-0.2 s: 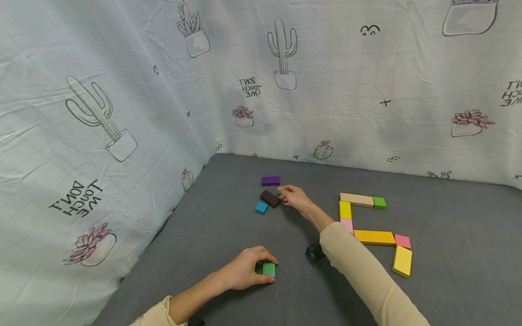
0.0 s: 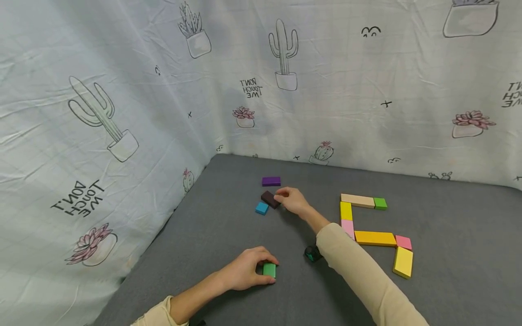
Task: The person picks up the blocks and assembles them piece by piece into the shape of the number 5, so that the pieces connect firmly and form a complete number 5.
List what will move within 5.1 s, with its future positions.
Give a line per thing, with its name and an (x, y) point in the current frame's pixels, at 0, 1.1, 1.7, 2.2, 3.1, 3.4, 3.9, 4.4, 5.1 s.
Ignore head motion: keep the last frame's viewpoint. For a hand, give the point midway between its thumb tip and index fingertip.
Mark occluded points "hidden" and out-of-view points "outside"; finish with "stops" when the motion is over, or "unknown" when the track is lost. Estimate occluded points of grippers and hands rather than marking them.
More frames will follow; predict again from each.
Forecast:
dark brown rectangular block: (270, 199) (275, 202) (275, 200) (277, 192) (287, 190) (294, 189) (311, 191) (335, 199) (382, 228)
right hand: (273, 195) (273, 202) (272, 201) (273, 193) (282, 191) (289, 188) (308, 186) (334, 191) (386, 222)

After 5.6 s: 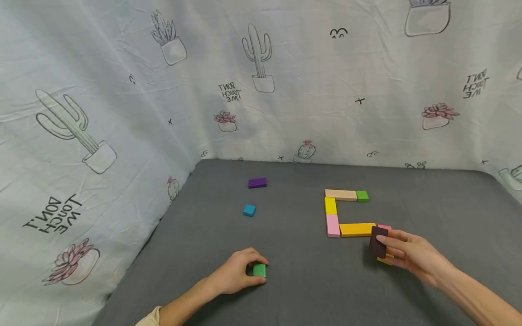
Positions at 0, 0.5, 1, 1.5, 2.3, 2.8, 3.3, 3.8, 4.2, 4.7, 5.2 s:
dark brown rectangular block: (378, 242) (387, 272) (383, 274) (383, 274) (383, 272) (381, 273) (376, 273) stops
right hand: (383, 236) (393, 267) (391, 275) (391, 271) (392, 270) (395, 265) (404, 230) (374, 198) (344, 188) (317, 176) (295, 172)

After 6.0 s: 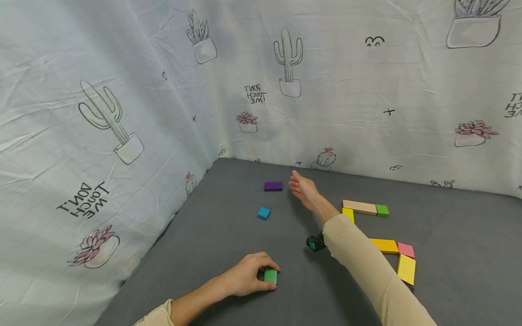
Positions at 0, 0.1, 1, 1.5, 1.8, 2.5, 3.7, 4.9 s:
purple rectangular block: (273, 187) (273, 187) (273, 187) (272, 188) (272, 188) (269, 189) (278, 181) (328, 212)
right hand: (291, 175) (289, 175) (283, 174) (281, 177) (274, 182) (270, 190) (277, 183) (325, 216)

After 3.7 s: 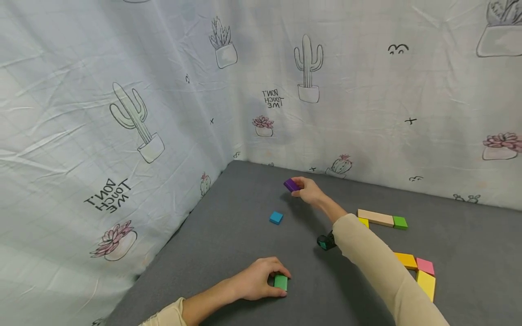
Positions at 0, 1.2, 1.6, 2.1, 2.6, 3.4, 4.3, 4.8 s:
purple rectangular block: (292, 186) (344, 221) (359, 262) (379, 298) (392, 296) (392, 313) outside (399, 325)
right hand: (290, 187) (340, 224) (353, 266) (369, 302) (382, 300) (382, 318) outside outside

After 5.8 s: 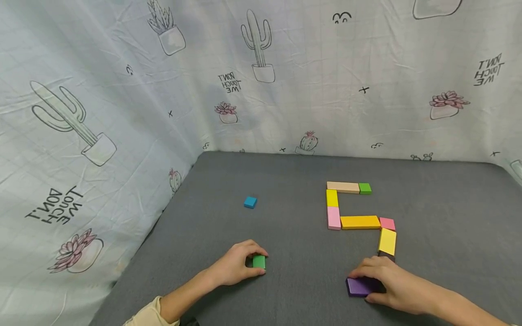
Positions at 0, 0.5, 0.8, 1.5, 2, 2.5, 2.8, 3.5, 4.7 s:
small blue square block: (250, 202) (250, 202) (250, 202) (250, 202) (250, 202) (248, 202) (248, 202) (263, 191) (326, 257)
right hand: (355, 293) (352, 285) (339, 253) (297, 205) (265, 193) (248, 201) (243, 204) (259, 194) (321, 262)

